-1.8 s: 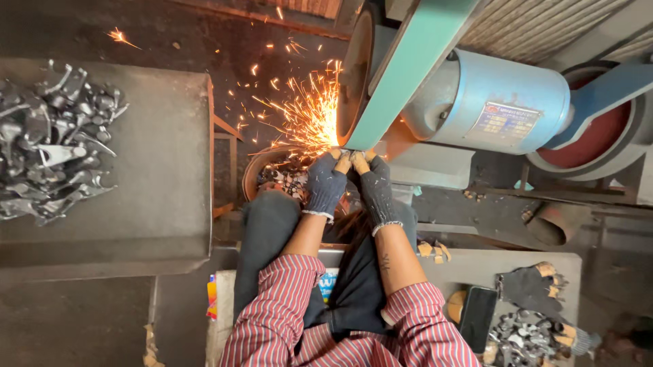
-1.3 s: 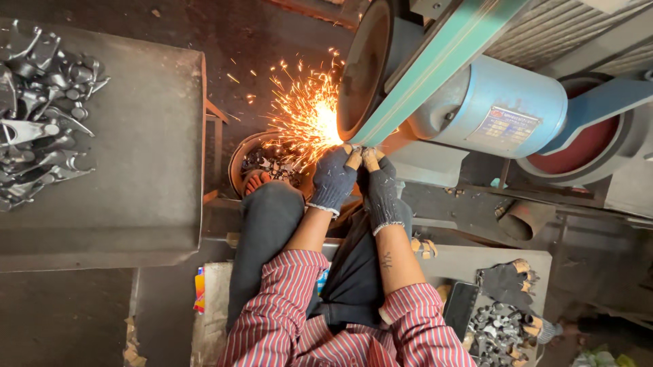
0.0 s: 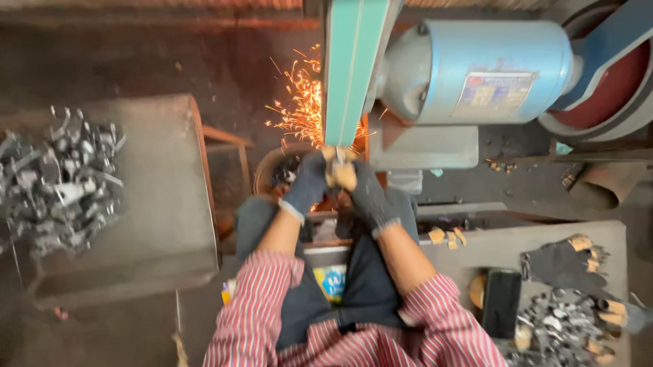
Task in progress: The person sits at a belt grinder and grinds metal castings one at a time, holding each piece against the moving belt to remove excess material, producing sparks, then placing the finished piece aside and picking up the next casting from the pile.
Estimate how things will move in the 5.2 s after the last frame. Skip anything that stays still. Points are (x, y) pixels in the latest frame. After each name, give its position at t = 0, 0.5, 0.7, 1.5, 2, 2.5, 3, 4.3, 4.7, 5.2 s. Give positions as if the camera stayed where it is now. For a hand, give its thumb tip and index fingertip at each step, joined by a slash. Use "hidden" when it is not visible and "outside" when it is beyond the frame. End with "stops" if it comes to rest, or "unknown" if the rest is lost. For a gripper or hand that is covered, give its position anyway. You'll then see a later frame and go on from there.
metal fork casting: (340, 156) (343, 188) (347, 207) (340, 161) (343, 176) (344, 143) (373, 133) hidden hidden hidden
pile of metal castings: (61, 183) (61, 183) (61, 183) (61, 183) (61, 183) (61, 183) (61, 183) (88, 171) (128, 179) (148, 176)
left hand: (340, 162)/(348, 155) (345, 204)/(339, 168) (359, 225)/(345, 184) (339, 160)/(347, 158) (350, 196)/(356, 166) (340, 149)/(340, 152) (379, 143)/(380, 144) (57, 138)/(38, 143) (111, 156)/(90, 166) (67, 225)/(58, 231)
right hand: (338, 169)/(334, 160) (332, 202)/(338, 174) (341, 218)/(335, 194) (337, 176)/(334, 156) (340, 199)/(340, 176) (346, 148)/(343, 151) (369, 131)/(362, 131) (311, 224)/(312, 208) (299, 221)/(300, 205) (312, 243)/(315, 228)

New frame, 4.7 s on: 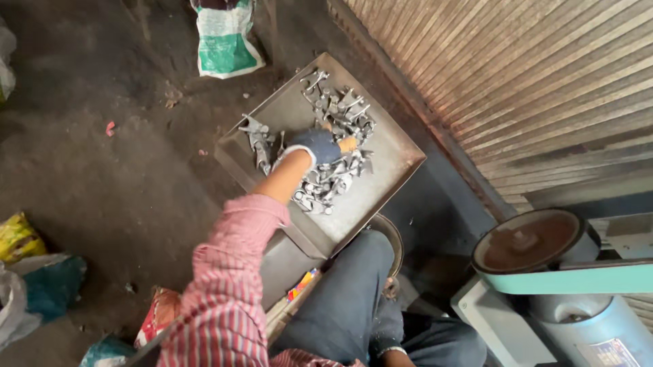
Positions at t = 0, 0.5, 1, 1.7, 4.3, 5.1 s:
pile of metal castings: (324, 148) (333, 159) stops
left hand: (351, 136)/(322, 121) (282, 137)/(262, 128) (316, 164)/(292, 150) (317, 188)/(310, 171) (392, 269)/(395, 242) (398, 340)/(408, 317)
right hand: (374, 285)/(380, 274) (359, 306)/(368, 298) (362, 296)/(365, 283) (366, 291)/(368, 280) (387, 305)/(385, 295) (416, 306)/(405, 301)

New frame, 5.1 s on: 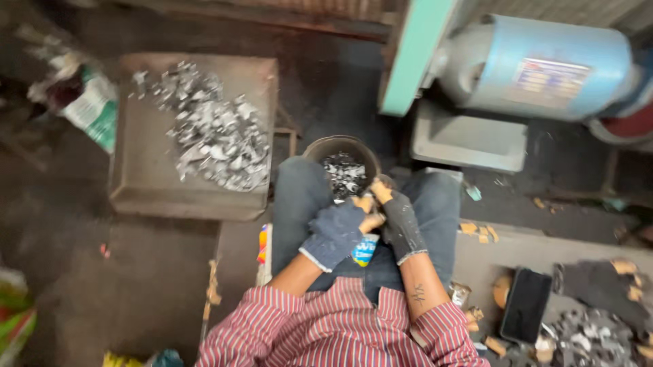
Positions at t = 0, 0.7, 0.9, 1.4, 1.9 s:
metal fork casting: (371, 202) (382, 130) (383, 132) (395, 131) (401, 147)
left hand: (372, 223)/(370, 198) (382, 141)/(379, 142) (377, 138)/(379, 142) (393, 133)/(394, 134) (395, 159)/(396, 149)
right hand: (377, 185)/(369, 188) (386, 125)/(374, 130) (389, 138)/(385, 140) (404, 132)/(397, 135) (399, 149)/(409, 137)

